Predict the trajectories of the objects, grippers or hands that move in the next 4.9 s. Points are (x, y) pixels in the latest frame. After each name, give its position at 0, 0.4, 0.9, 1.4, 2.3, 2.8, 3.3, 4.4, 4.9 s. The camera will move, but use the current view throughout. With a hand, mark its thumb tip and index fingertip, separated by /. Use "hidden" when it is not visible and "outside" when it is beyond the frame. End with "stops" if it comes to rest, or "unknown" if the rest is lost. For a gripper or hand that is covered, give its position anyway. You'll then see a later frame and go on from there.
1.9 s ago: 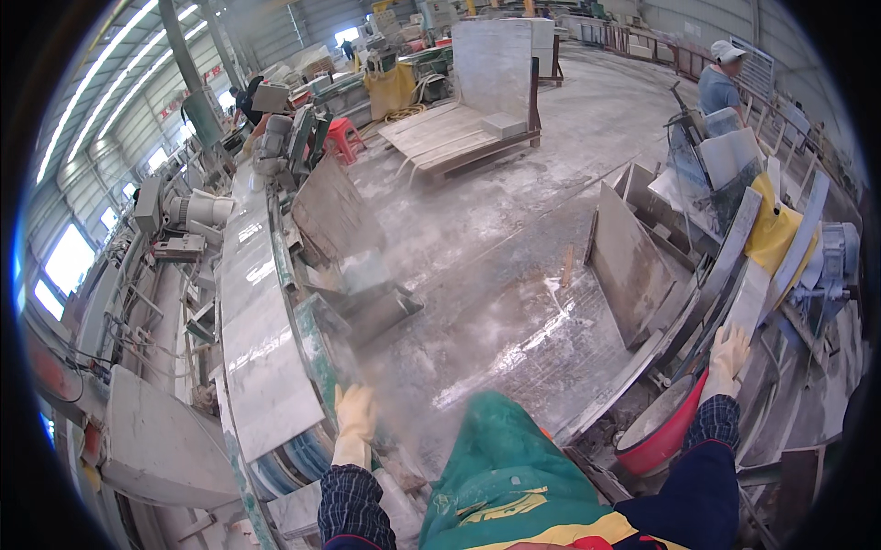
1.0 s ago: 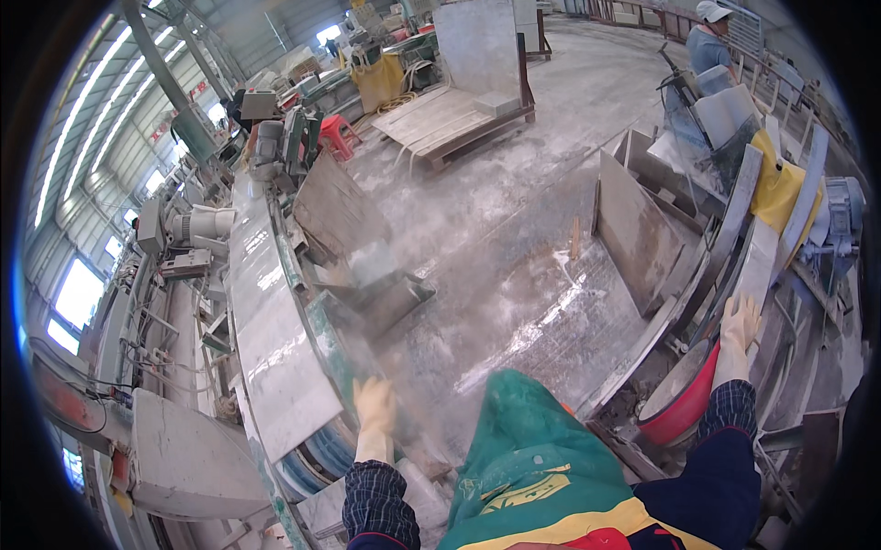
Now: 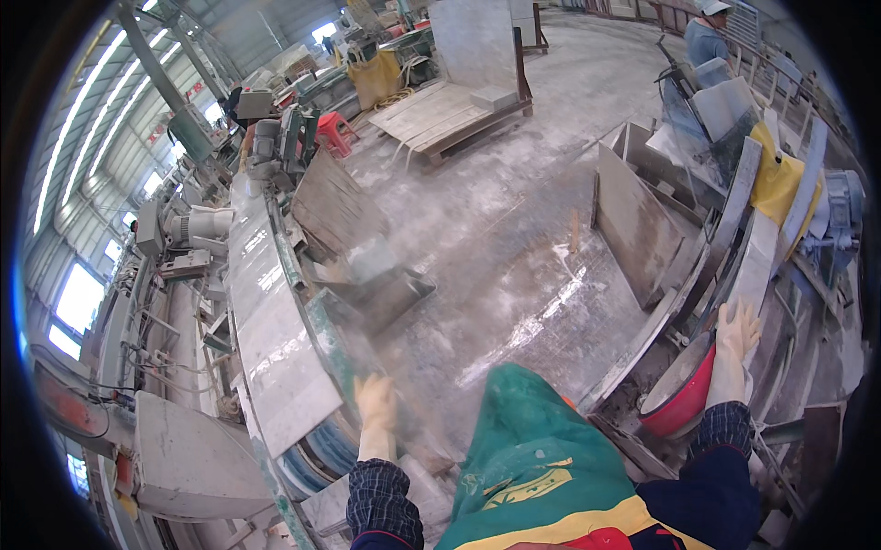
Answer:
pale grey stone strip: (749, 289) (747, 293) (744, 299) (743, 297) (743, 297) (439, 309) (315, 443) (315, 430) (315, 428)
left hand: (389, 387)/(392, 382) (390, 388)/(393, 382) (387, 393)/(389, 386) (396, 389)/(397, 384) (404, 376)/(404, 377) (422, 348)/(427, 333) (313, 450)/(306, 450) (311, 440)/(325, 442) (306, 443)/(319, 441)
right hand: (725, 309)/(742, 300) (722, 316)/(738, 303) (739, 278)/(754, 270) (741, 276)/(754, 269) (722, 286)/(730, 274) (488, 335)/(454, 288) (400, 360)/(372, 333) (741, 282)/(752, 269) (738, 291)/(747, 274)

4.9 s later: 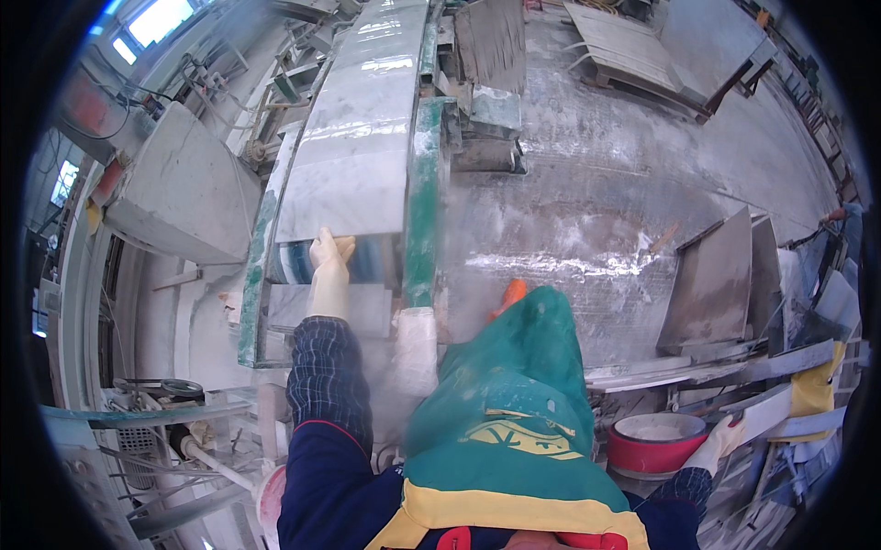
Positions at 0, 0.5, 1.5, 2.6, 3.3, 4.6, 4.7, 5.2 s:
pale grey stone strip: (761, 414) (760, 416) (763, 415) (765, 418) (761, 421) (755, 423) (755, 422) (746, 426)
left hand: (321, 227)/(335, 232) (324, 224)/(337, 231) (430, 219)/(431, 202) (444, 218)/(450, 203) (445, 219)/(451, 207) (438, 220)/(446, 209) (437, 219)/(445, 209) (449, 220)/(455, 210)
right hand: (732, 417)/(746, 415) (728, 416)/(743, 412) (743, 410)/(749, 419) (728, 415)/(738, 420) (723, 416)/(733, 421) (736, 409)/(747, 415) (738, 409)/(748, 415) (703, 422)/(723, 433)

